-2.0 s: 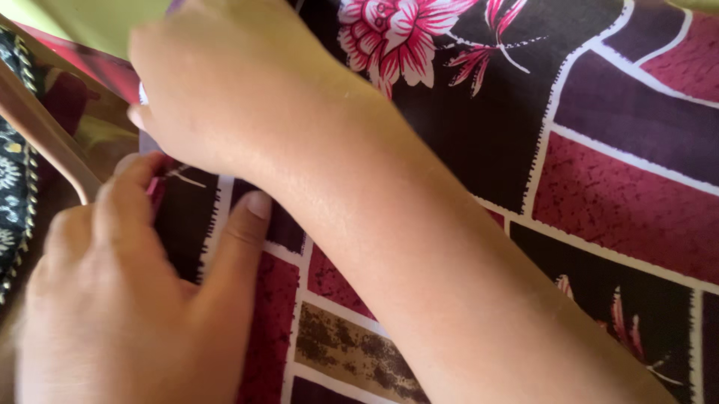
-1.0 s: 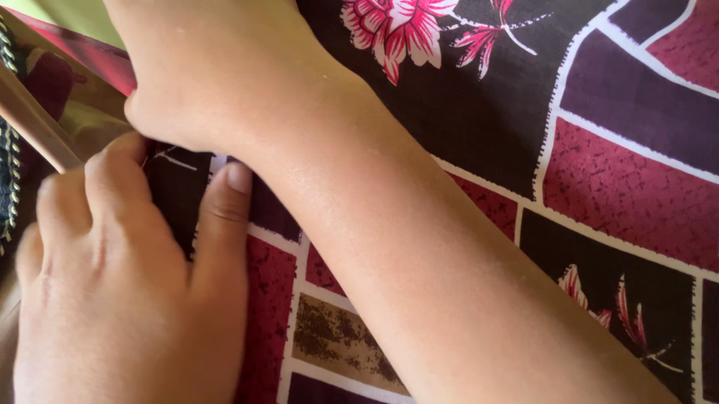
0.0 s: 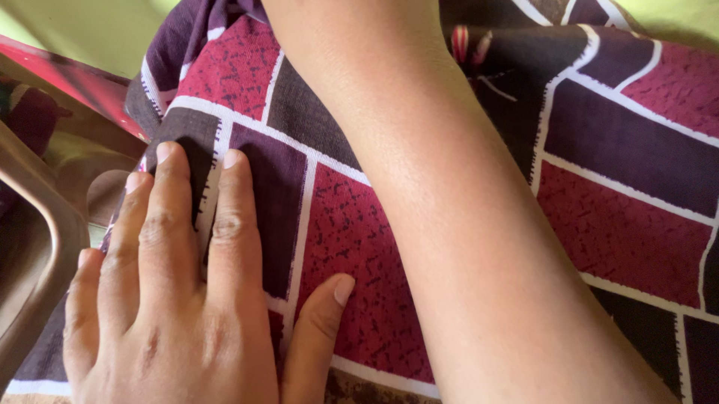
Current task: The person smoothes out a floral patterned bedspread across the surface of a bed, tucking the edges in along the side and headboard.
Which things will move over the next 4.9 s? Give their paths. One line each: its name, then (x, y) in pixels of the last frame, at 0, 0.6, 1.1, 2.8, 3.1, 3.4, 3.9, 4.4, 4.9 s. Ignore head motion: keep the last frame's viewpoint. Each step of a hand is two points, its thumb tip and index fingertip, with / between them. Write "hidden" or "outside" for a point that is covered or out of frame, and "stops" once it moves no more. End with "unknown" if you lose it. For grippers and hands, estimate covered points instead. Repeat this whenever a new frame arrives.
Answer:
floral patchwork bedspread: (371, 247) (366, 242) (353, 241) (343, 239) (337, 237) (330, 227) (459, 192) (518, 276) hidden
left hand: (339, 281)/(217, 158) (341, 301)/(232, 172) (343, 295)/(230, 163) (329, 305)/(204, 167) (326, 306)/(201, 155) (328, 278)/(186, 138) (168, 199)/(91, 161) outside (61, 260)/outside
right hand: (233, 25)/(253, 28) (194, 9)/(235, 5) unknown

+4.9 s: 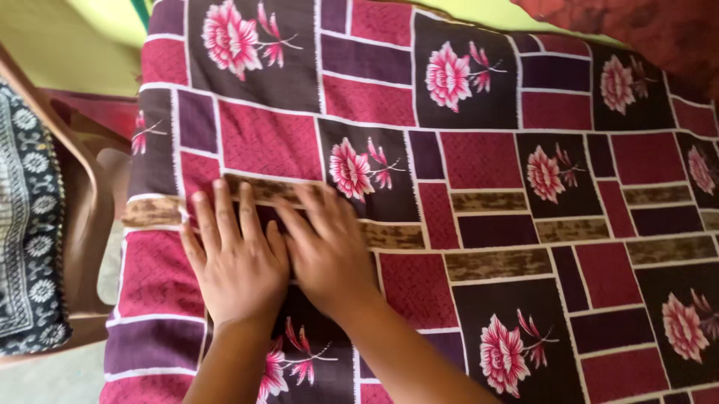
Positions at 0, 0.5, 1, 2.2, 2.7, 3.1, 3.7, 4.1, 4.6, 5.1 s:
floral patchwork bedspread: (433, 224) (468, 261) (460, 281) (471, 260) (472, 248) (477, 242) (476, 249) (473, 254) (479, 262) (479, 269)
left hand: (261, 216)/(237, 180) (277, 225)/(247, 185) (307, 218)/(290, 179) (308, 210)/(304, 164) (309, 211)/(309, 162) (315, 216)/(307, 160) (326, 212)/(314, 150) (314, 194)/(313, 136) (320, 186)/(316, 130) (310, 169)/(305, 114)
right hand: (287, 234)/(279, 198) (321, 272)/(322, 229) (326, 266)/(325, 222) (332, 175)/(367, 149) (331, 161)/(338, 165) (330, 145)/(356, 120) (325, 140)/(332, 134) (324, 123)/(352, 99) (328, 122)/(336, 115) (324, 115)/(338, 89)

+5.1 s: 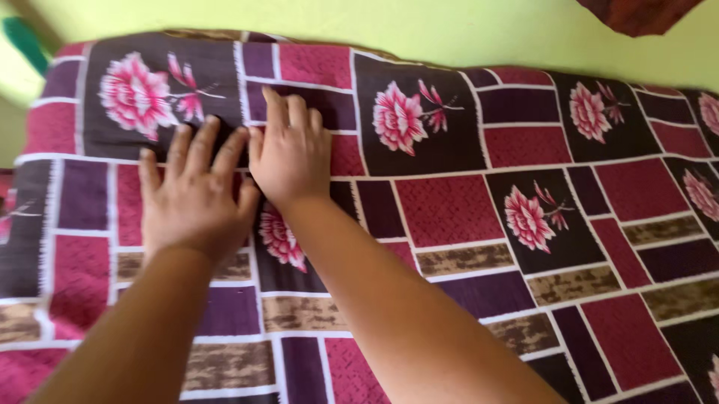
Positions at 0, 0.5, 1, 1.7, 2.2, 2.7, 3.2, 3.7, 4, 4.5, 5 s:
floral patchwork bedspread: (444, 264) (445, 262) (451, 267) (463, 261) (468, 246) (500, 206) (496, 222) (503, 226) (491, 217) (510, 224) (523, 199)
left hand: (251, 180)/(241, 126) (243, 166)/(232, 112) (245, 168)/(233, 112) (251, 168)/(236, 108) (232, 170)/(216, 108) (235, 170)/(220, 105) (241, 142)/(214, 82) (253, 79)/(216, 80) (282, 98)/(249, 81) (321, 118)/(296, 75) (314, 139)/(292, 83)
right hand: (261, 126)/(270, 99) (263, 122)/(268, 112) (276, 119)/(291, 105) (287, 101)/(295, 100) (305, 118)/(330, 85) (342, 69)/(345, 62) (314, 82)/(327, 85) (327, 77)/(335, 82) (319, 78)/(332, 80) (335, 95)/(344, 82) (384, 92)/(392, 87)

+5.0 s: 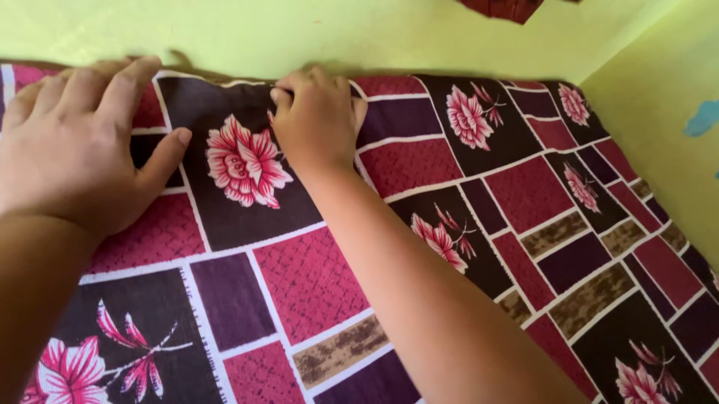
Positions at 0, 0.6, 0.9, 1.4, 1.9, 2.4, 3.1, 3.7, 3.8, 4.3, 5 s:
floral patchwork bedspread: (421, 208) (446, 214) (444, 226) (437, 249) (425, 266) (433, 220) (441, 265) (442, 242) (433, 228) (437, 229) (414, 244)
left hand: (178, 138)/(141, 67) (186, 156)/(166, 110) (169, 125)/(143, 103) (199, 138)/(158, 109) (246, 183)/(203, 108) (251, 170)/(219, 101) (242, 150)/(204, 85) (260, 141)/(203, 94) (255, 148)/(204, 104) (241, 145)/(211, 111) (276, 131)/(267, 110)
right hand: (273, 90)/(283, 86) (287, 105)/(291, 97) (244, 122)/(261, 90) (232, 132)/(252, 103) (262, 118)/(280, 91) (283, 104)/(290, 96) (282, 159)/(279, 105) (249, 149)/(247, 95) (228, 142)/(225, 78) (335, 124)/(354, 86) (321, 163)/(341, 124)

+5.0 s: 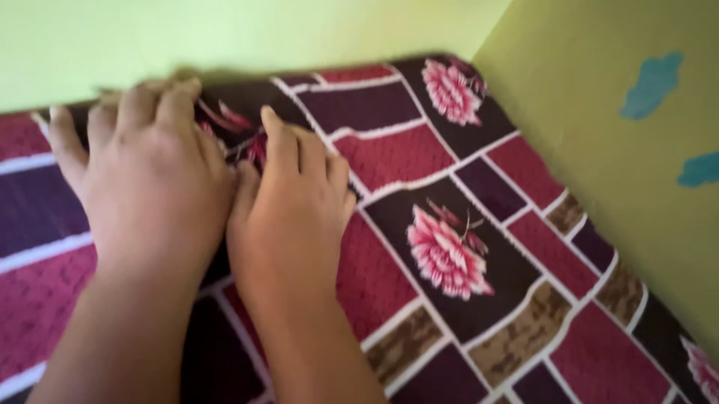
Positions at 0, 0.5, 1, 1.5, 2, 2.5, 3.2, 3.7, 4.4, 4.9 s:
floral patchwork bedspread: (382, 258) (394, 246) (399, 252) (397, 225) (411, 216) (395, 218) (403, 218) (356, 237) (446, 229) (473, 231)
left hand: (193, 126)/(181, 100) (216, 148)/(171, 99) (195, 107)/(157, 66) (187, 89)/(158, 41) (161, 36)/(151, 63) (157, 38)/(151, 12) (218, 86)/(223, 12) (255, 109)/(240, 24) (336, 72)/(313, 54) (385, 71)/(391, 37)
right hand: (247, 166)/(272, 113) (227, 106)/(232, 100) unknown

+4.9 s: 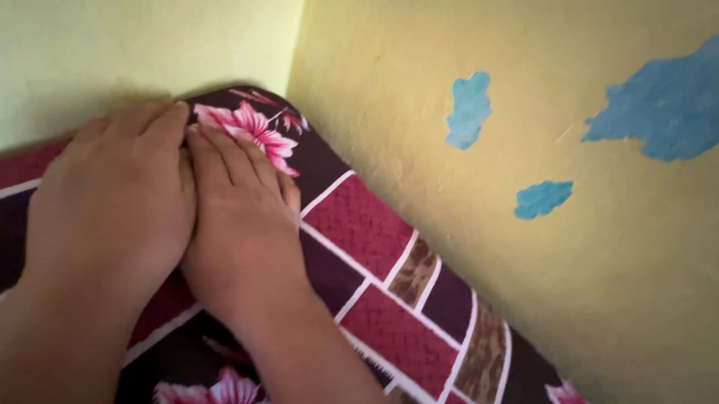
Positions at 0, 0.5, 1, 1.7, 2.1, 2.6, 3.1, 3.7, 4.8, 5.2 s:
floral patchwork bedspread: (326, 286) (345, 252) (339, 252) (266, 262) (270, 272) (279, 316) (181, 339) outside outside outside
left hand: (176, 154)/(179, 116) (224, 139)/(178, 118) (237, 145)/(178, 115) (259, 150)/(180, 85) (257, 168)/(209, 103) (165, 141)/(151, 150) outside outside outside outside
right hand: (191, 187)/(201, 129) (204, 142)/(228, 91) (189, 128)/(262, 113) (206, 104)/(273, 130) (226, 94)/(271, 141) (157, 215)/(191, 164) outside outside outside outside

